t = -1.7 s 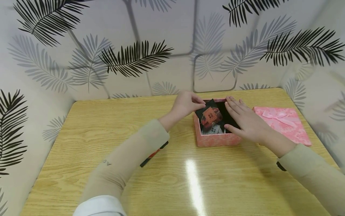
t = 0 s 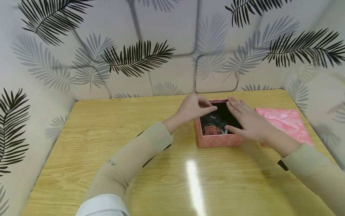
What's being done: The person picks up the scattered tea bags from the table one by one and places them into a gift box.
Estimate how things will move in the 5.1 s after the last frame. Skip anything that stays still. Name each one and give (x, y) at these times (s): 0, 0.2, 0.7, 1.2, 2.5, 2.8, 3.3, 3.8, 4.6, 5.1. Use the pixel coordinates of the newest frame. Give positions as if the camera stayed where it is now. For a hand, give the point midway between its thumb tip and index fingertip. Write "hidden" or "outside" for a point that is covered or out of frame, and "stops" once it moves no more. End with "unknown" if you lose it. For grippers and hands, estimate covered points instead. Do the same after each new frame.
left hand: (212, 108) (211, 107) (199, 105) (174, 103) (148, 120) (148, 124) (150, 127) (152, 131) stops

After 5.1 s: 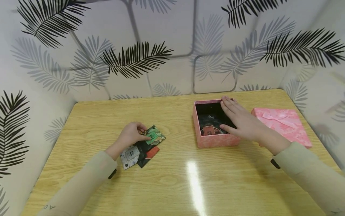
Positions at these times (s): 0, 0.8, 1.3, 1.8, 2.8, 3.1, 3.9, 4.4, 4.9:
green and black tea bag: (151, 137) (149, 133) (151, 123) (168, 113) (202, 110) (205, 112) (208, 118) (211, 120) (212, 125)
left hand: (152, 132) (146, 124) (149, 115) (163, 106) (194, 104) (197, 107) (203, 109) (207, 111) (207, 109)

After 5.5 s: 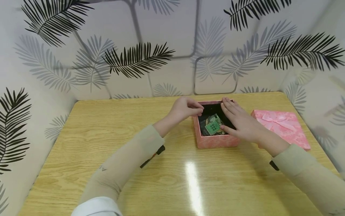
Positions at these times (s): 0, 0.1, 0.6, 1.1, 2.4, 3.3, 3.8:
left hand: (201, 110) (199, 110) (186, 111) (169, 114) (141, 124) (140, 138) (141, 142)

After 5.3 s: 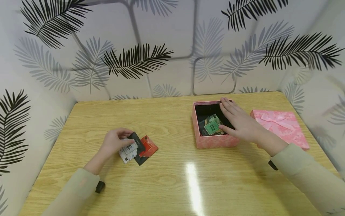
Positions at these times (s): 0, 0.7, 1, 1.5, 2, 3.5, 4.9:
white and black tea bag: (132, 148) (137, 134) (144, 128) (162, 117) (181, 110) (208, 119) (210, 126)
left hand: (138, 135) (138, 123) (145, 116) (160, 106) (176, 100) (206, 106) (209, 110)

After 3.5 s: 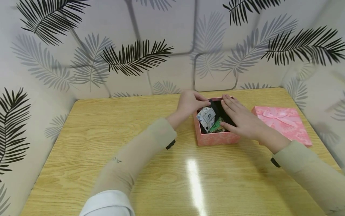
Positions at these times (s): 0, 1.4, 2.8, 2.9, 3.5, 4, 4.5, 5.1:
white and black tea bag: (209, 116) (211, 123) stops
left hand: (207, 103) (210, 108) (179, 107) (176, 108) (160, 112) (150, 119) (147, 127) (148, 134)

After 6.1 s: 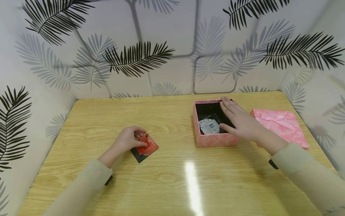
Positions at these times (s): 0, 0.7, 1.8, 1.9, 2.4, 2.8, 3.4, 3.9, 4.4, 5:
red and black tea bag: (144, 148) (141, 145) (154, 126) (157, 124) (164, 117) (174, 111) (189, 109) (202, 108) (205, 112) (208, 118)
left hand: (150, 136) (146, 133) (156, 114) (157, 112) (164, 106) (172, 100) (186, 97) (196, 98) (202, 102) (208, 107)

